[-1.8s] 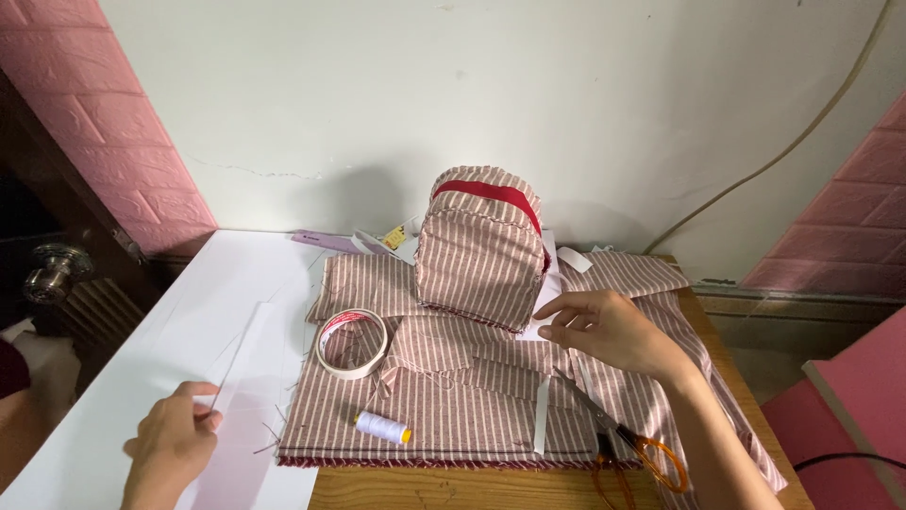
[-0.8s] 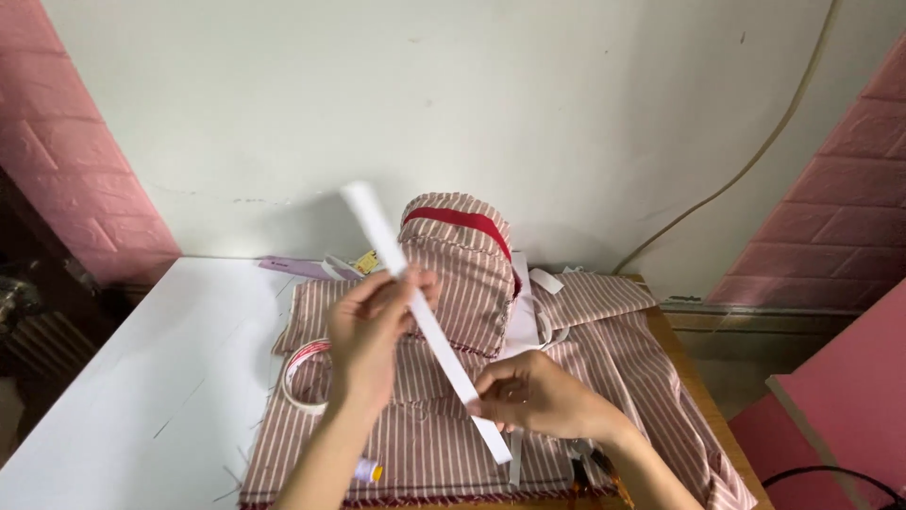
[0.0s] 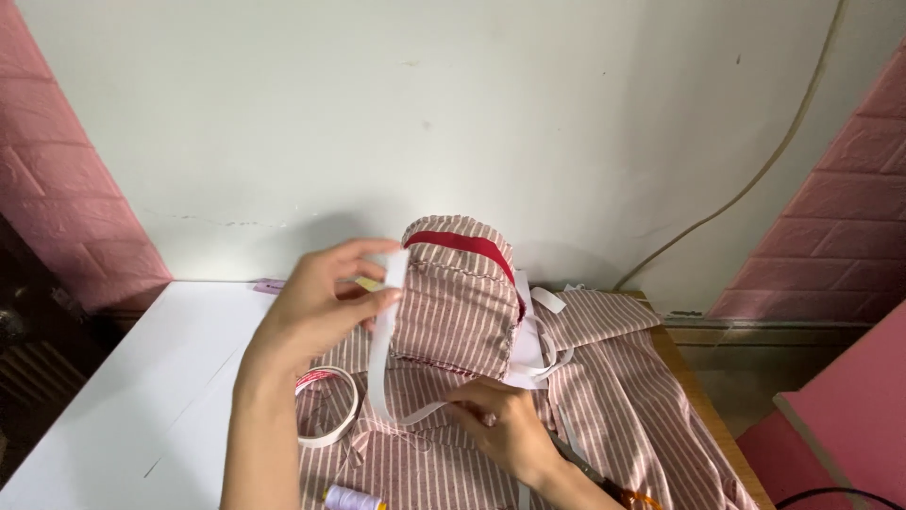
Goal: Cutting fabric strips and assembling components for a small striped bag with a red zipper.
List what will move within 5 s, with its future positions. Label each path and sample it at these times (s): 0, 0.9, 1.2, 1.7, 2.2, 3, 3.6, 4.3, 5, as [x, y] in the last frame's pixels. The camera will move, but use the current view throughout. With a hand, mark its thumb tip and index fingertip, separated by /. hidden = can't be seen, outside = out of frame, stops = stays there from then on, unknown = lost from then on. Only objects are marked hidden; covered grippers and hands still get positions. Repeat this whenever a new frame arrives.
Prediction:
long white paper strip: [378, 361] [412, 308] [399, 311] [414, 290] [410, 287] [422, 260] [421, 271] [416, 273] [425, 262]
left hand: [394, 297]/[398, 246] [384, 231]/[379, 224] [426, 265]/[431, 247] [435, 276]/[435, 270] [433, 272]/[442, 259] [427, 280]/[441, 236] [425, 290]/[433, 254] [421, 292]/[429, 252] [423, 282]/[430, 260]
right hand: [451, 407]/[442, 403] [439, 399]/[438, 398] [406, 375]/[408, 371] [402, 367]/[402, 355] [407, 350]/[401, 352] [390, 377]/[384, 367] [396, 381]/[391, 361] [396, 380]/[395, 362] [395, 369]/[399, 365]

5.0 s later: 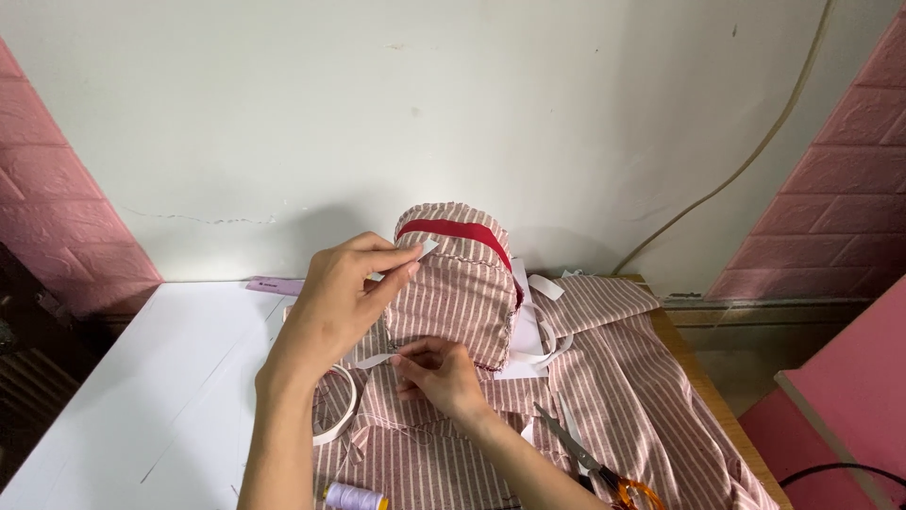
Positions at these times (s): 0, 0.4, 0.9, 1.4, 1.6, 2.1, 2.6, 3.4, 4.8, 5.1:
long white paper strip: [420, 252] [414, 249] [364, 350] [295, 235] [296, 227] [213, 303] hidden hidden hidden hidden
orange-handled scissors: [600, 473] [600, 473] [600, 473] [600, 473] [600, 473] [600, 473] [600, 473] [642, 487] [723, 431] [808, 363]
short white strip: [527, 433] [527, 433] [527, 433] [527, 433] [527, 433] [527, 433] [527, 433] [530, 465] [409, 363] [422, 401]
left hand: [418, 272]/[425, 249] [415, 269]/[424, 235] [387, 246]/[384, 212] [292, 231]/[281, 210] [307, 247]/[303, 232] [209, 317]/[209, 318] [245, 363]/[222, 321] [520, 462]/[512, 438] [412, 391]/[408, 357] [552, 422]/[546, 431]
right hand: [394, 362]/[398, 358] [395, 363]/[396, 356] [392, 365]/[394, 359] [378, 361]/[379, 358] [373, 356]/[370, 343] [464, 299]/[449, 283] [789, 293]/[764, 284] outside/[628, 496] [676, 403]/[674, 404] [703, 398]/[726, 376]

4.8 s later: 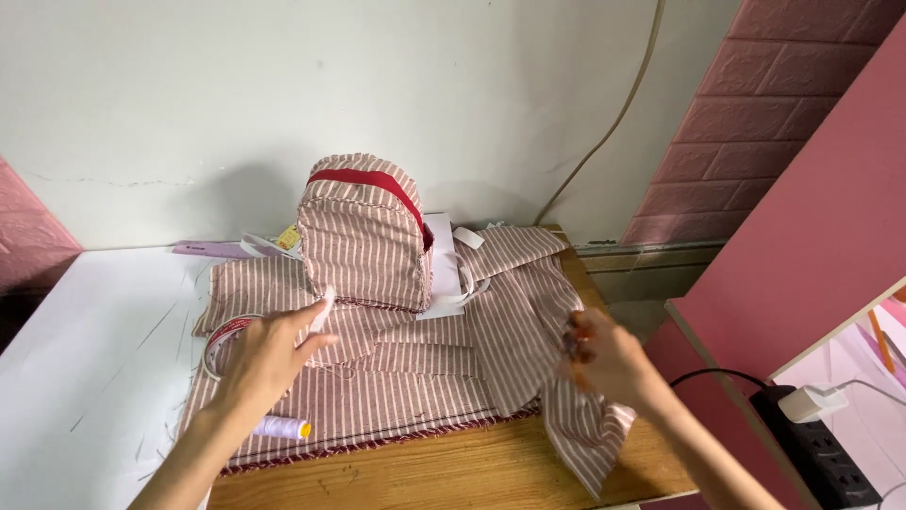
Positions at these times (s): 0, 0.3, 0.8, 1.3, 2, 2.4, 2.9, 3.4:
orange-handled scissors: [578, 347] [633, 283] [652, 318] [671, 308] [646, 304] [625, 316] [618, 378] [669, 362]
short white strip: [323, 310] [336, 344] stops
large striped fabric piece: [531, 337] [538, 323] [541, 327] [544, 318] [545, 323] [539, 353] [529, 342] [532, 344]
small striped bag with red zipper: [365, 235] [365, 235] [350, 229] [334, 214] stops
left hand: [329, 337]/[326, 307] [454, 355]/[449, 363] [489, 348]/[492, 277] [473, 321]/[469, 268] [508, 318]/[473, 357] [500, 357]/[491, 351] [498, 430]/[476, 365] [508, 396]/[492, 386]
right hand: [569, 332]/[568, 334] [585, 326]/[605, 306] [613, 350]/[631, 334] [631, 348]/[654, 329] [613, 346]/[615, 326] [600, 336]/[600, 340] [646, 403]/[619, 398] [704, 390]/[635, 412]

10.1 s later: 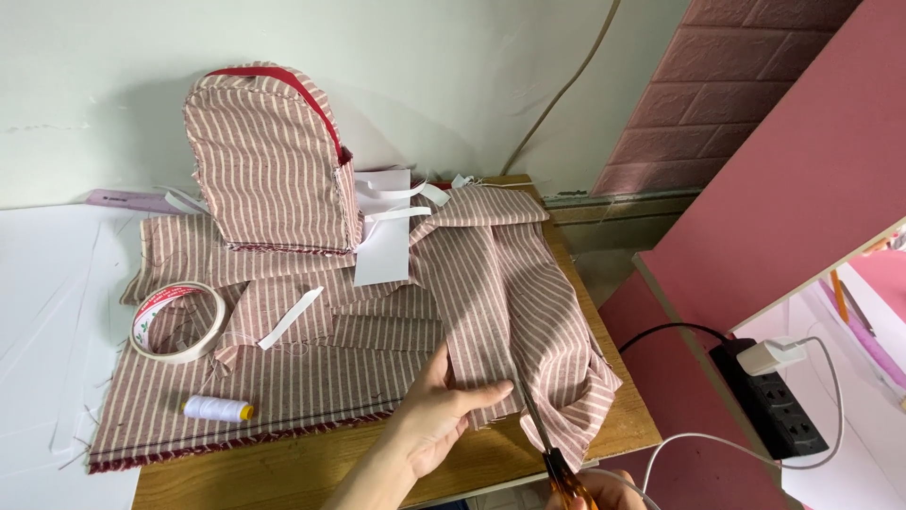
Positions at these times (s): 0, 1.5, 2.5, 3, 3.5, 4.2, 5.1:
orange-handled scissors: [552, 456] [546, 435] [538, 422] [520, 411] [528, 393] [522, 374] [508, 332]
left hand: [506, 398]/[451, 343] [502, 411]/[461, 348] [507, 411]/[456, 356] [497, 404]/[456, 340] [491, 411]/[482, 355] [499, 418]/[492, 367] [501, 416]/[461, 360]
right hand: [572, 481]/[562, 487] [562, 472]/[553, 480] [534, 441]/[510, 466] [545, 416]/[487, 453] [554, 387]/[535, 407] [519, 382]/[508, 443] [514, 329]/[523, 381]

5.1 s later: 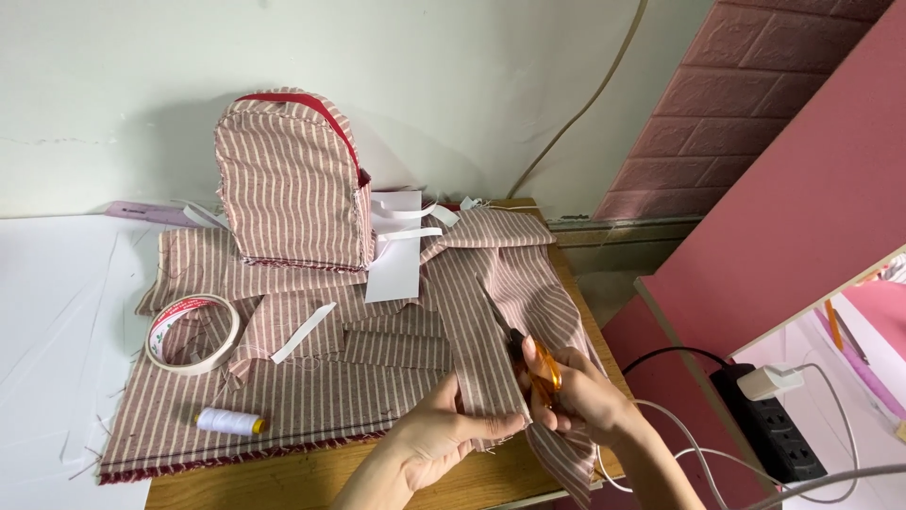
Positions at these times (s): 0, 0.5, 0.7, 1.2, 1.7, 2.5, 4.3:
orange-handled scissors: [518, 346] [517, 342] [515, 342] [514, 343] [515, 352] [517, 327] [502, 326]
left hand: [513, 426]/[470, 374] [515, 433]/[499, 372] [516, 433]/[475, 370] [520, 432]/[506, 383] stops
right hand: [524, 343]/[532, 394] [529, 332]/[525, 408] [520, 332]/[523, 399] [514, 334]/[545, 396] [510, 367]/[535, 410] [513, 315]/[544, 370] [492, 334]/[515, 373]

